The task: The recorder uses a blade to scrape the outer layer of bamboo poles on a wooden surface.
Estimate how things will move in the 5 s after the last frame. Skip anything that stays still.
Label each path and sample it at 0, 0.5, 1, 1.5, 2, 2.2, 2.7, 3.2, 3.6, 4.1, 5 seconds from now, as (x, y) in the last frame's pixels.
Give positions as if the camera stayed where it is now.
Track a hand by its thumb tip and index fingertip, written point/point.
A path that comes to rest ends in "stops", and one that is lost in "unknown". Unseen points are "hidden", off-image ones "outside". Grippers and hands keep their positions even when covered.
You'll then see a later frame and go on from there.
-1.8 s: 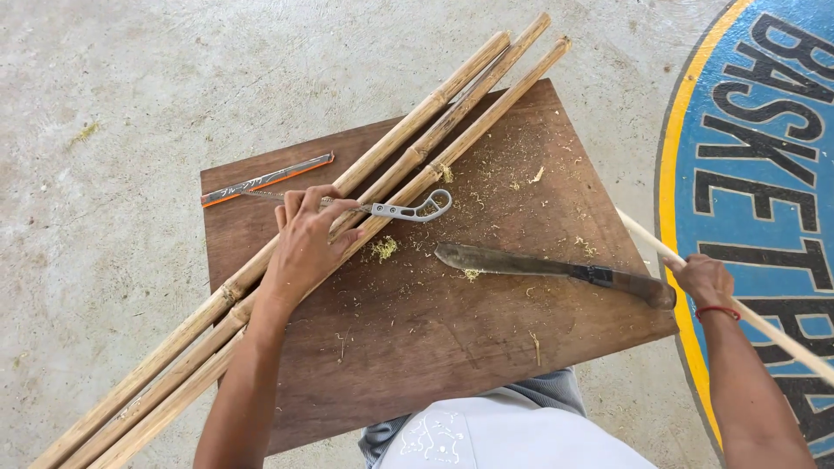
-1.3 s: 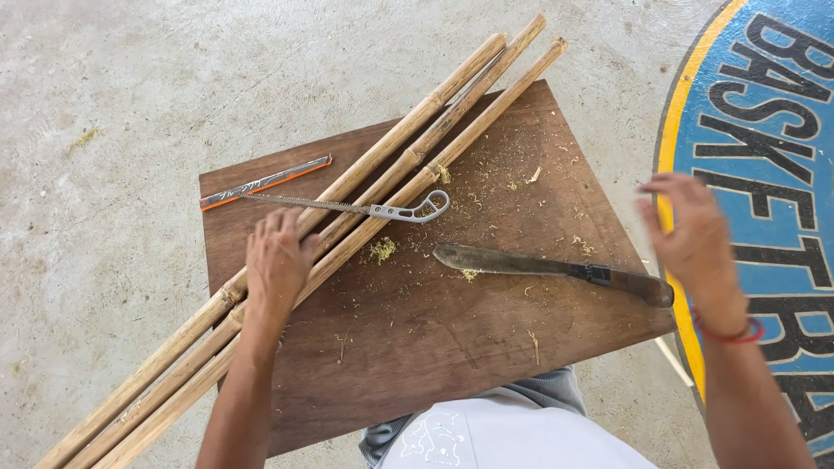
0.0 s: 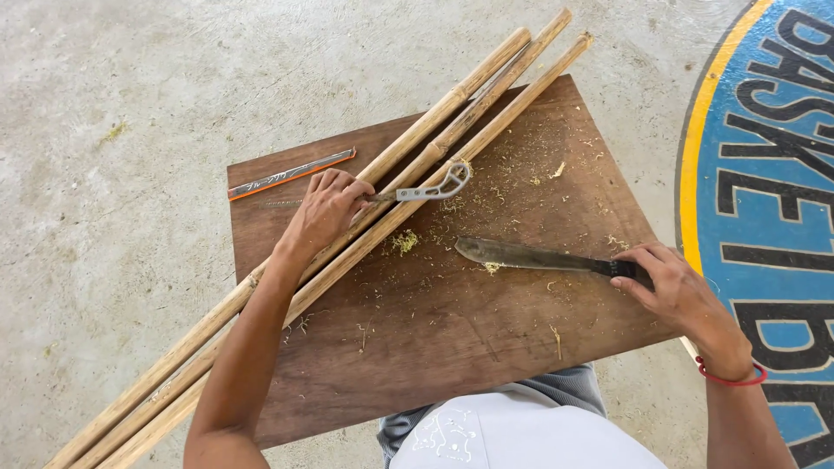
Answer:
small hand saw with gray handle: (396, 195) (335, 162) (355, 170) (348, 171) stops
machete with dark handle: (573, 262) (574, 260) (577, 259) (584, 269) (575, 195) (524, 223) (576, 172) (534, 209) (562, 184) (650, 152) (616, 162)
bamboo pole: (365, 242) (365, 242) (365, 242) (370, 244) (432, 252) (441, 248) (459, 233) (455, 227) (449, 234) (417, 255) (376, 288)
left hand: (368, 202)/(370, 191) (316, 175)/(318, 175) (354, 186)/(353, 174) (372, 252)/(361, 233) (436, 269)/(419, 260) (444, 262)/(427, 269) (461, 238)/(443, 260) (460, 234)/(448, 249) (469, 251)/(444, 259) (437, 268)/(399, 272) (366, 317)/(344, 301)
right hand: (616, 281)/(621, 258) (618, 281)/(625, 257) (620, 284)/(618, 261) (611, 288)/(616, 271) (603, 215)/(630, 223) (555, 237)/(580, 235) (577, 207)/(607, 215) (565, 220)/(591, 228) (581, 206)/(609, 221) (659, 167)/(688, 191) (639, 176)/(661, 188)

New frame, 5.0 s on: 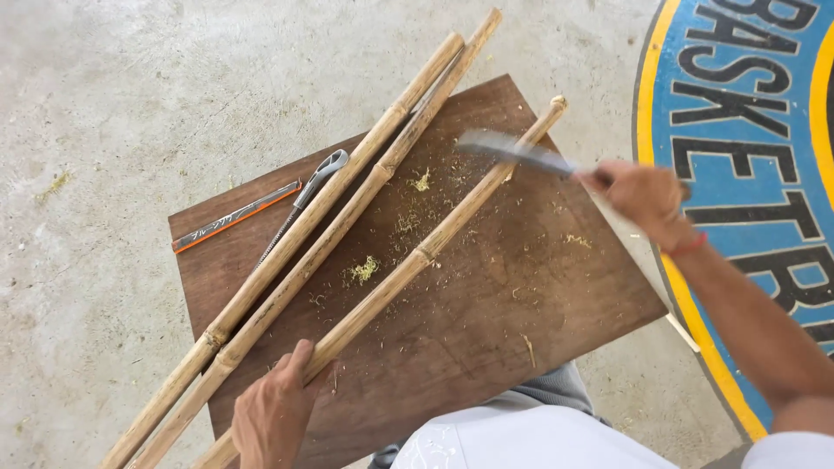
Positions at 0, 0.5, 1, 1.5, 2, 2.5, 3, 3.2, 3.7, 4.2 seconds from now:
machete with dark handle: (560, 165) (610, 125) (452, 314) (523, 195) (585, 151) (547, 188) (593, 134) (526, 209) (565, 160) (548, 189)
bamboo pole: (339, 336) (350, 327) (226, 262) (269, 288) (347, 330) (325, 360) (328, 350) (322, 347) (310, 344) (334, 354)
left hand: (332, 370)/(308, 355) (353, 348)/(317, 355) (243, 278)/(218, 311) (277, 308)/(252, 330) (355, 347)/(342, 315) (322, 396)/(310, 346) (315, 389)/(300, 347) (307, 387)/(297, 350) (301, 369)/(285, 362) (354, 350)/(329, 347)
right hand: (584, 177)/(608, 184) (619, 140)/(638, 160) (472, 322)/(486, 330) (538, 208)/(559, 236) (600, 166)/(613, 198) (574, 188)/(593, 192) (592, 172)/(597, 171) (556, 209)/(567, 204) (574, 175)/(601, 190) (576, 191)/(595, 196)

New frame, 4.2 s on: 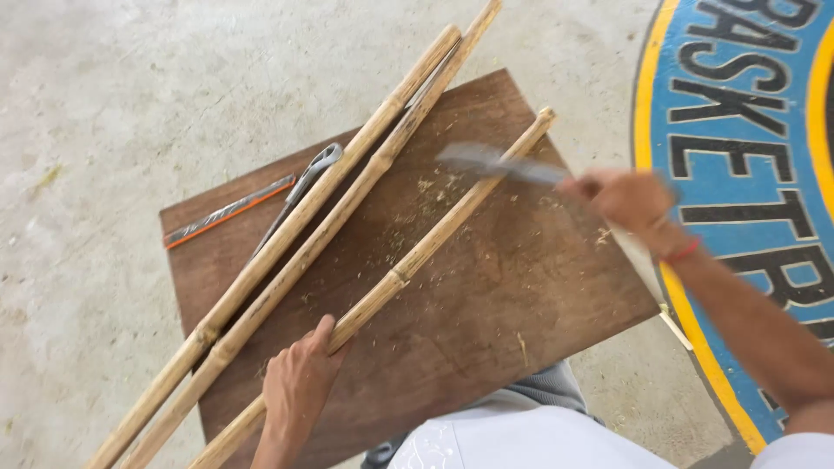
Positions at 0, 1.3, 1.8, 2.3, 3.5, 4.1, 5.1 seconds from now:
machete with dark handle: (547, 175) (510, 212) (582, 137) (514, 223) (616, 130) (582, 169) (557, 169)
bamboo pole: (332, 340) (340, 337) (339, 354) (334, 353) (344, 336) (346, 328) (356, 343)
left hand: (352, 336)/(327, 333) (365, 332)/(345, 319) (356, 356)/(336, 350) (356, 352)/(330, 346) (370, 336)/(343, 336) (365, 326)/(343, 331) (372, 345)/(355, 335)
right hand: (576, 176)/(595, 182) (525, 222)/(557, 219) (559, 191)/(581, 191) (541, 220)/(566, 214) (636, 147)/(643, 155) (588, 183)/(625, 199) (552, 215)/(575, 213)

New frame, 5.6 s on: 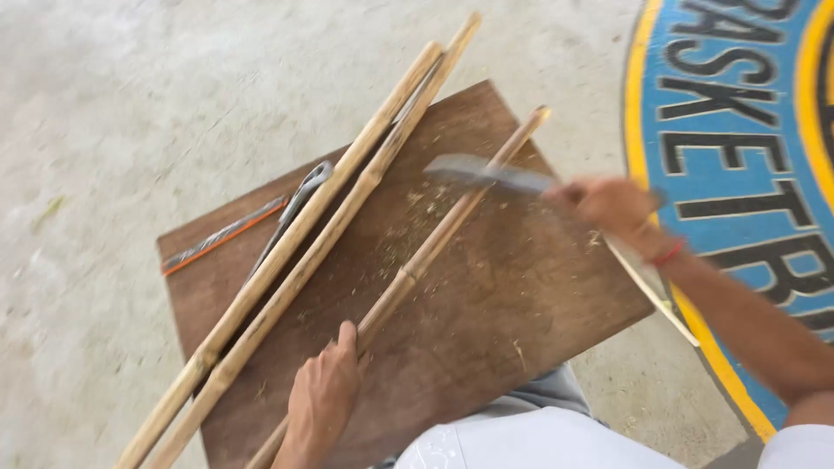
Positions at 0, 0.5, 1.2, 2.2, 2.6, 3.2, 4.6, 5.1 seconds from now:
machete with dark handle: (537, 184) (521, 213) (511, 200) (563, 144) (542, 174) (575, 130) (549, 174) (576, 147)
bamboo pole: (354, 344) (353, 354) (348, 369) (354, 368) (359, 367) (360, 356) (346, 362) (348, 348)
left hand: (369, 347)/(347, 339) (362, 365)/(341, 357) (356, 379)/(335, 376) (379, 364)/(357, 384) (382, 354)/(355, 366) (382, 355)/(354, 374) (363, 356)/(337, 364) (367, 343)/(337, 346)
right hand: (534, 222)/(555, 219) (544, 223)/(558, 219) (528, 214)/(551, 210) (572, 161)/(606, 180) (543, 203)/(555, 196) (553, 200)/(574, 192) (566, 181)/(587, 180) (577, 157)/(611, 175)

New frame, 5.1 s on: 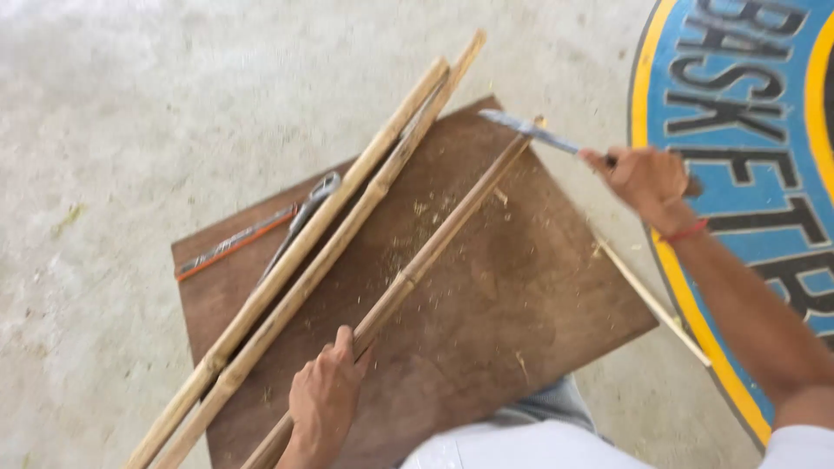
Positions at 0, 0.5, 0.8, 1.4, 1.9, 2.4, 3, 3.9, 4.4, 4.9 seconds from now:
machete with dark handle: (577, 151) (467, 168) (449, 154) (454, 114) (432, 158) (484, 180) (545, 184) (570, 146) (584, 134) (563, 139)
bamboo pole: (352, 348) (304, 285) (309, 280) (282, 257) (318, 283) (358, 325) (371, 329) (371, 332) (362, 335) (351, 352)
left hand: (370, 343)/(341, 346) (302, 288)/(301, 267) (300, 277)/(304, 259) (221, 291)/(109, 377) (294, 324)/(293, 290) (346, 354)/(366, 369) (324, 353)/(352, 375) (326, 346)/(354, 365) (323, 358)/(343, 365) (312, 366)/(334, 368)
right hand: (578, 161)/(613, 178) (496, 185)/(509, 163) (478, 177)/(485, 127) (482, 152)/(498, 127) (466, 183)/(469, 164) (506, 208)/(520, 192) (559, 193)/(587, 208) (576, 167)/(585, 179) (591, 153)/(606, 176) (571, 156)/(582, 170)

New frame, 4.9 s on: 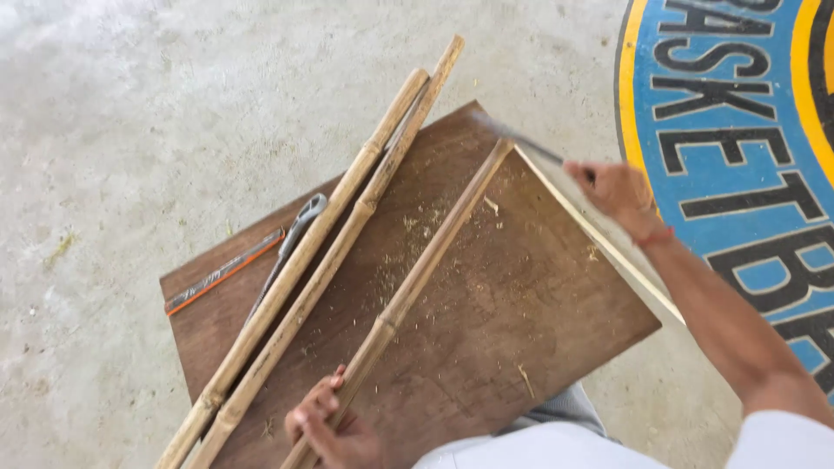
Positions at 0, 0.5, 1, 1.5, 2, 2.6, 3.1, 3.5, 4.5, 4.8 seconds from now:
machete with dark handle: (554, 158) (515, 193) (516, 201) (524, 188) (546, 151) (519, 204) (545, 170) (528, 187) (552, 169) (542, 175)
bamboo pole: (343, 392) (353, 385) (336, 381) (349, 375) (343, 377) (336, 379) (360, 366) (360, 377) (363, 392) (363, 394)
left hand: (303, 410)/(326, 410) (342, 443)/(367, 420) (294, 381)/(321, 391) (304, 379)/(333, 394) (306, 379)/(330, 396) (299, 374)/(321, 391) (323, 365)/(346, 387) (325, 374)/(352, 399) (328, 401)/(355, 423) (333, 400)/(359, 421)
right hand: (562, 175)/(574, 188) (532, 208)/(556, 217) (544, 196)/(557, 198) (539, 189)/(561, 194) (559, 176)/(563, 178) (539, 207)/(556, 205) (552, 180)/(561, 184) (547, 204)/(552, 197) (560, 198)/(570, 198) (551, 204)/(562, 203)

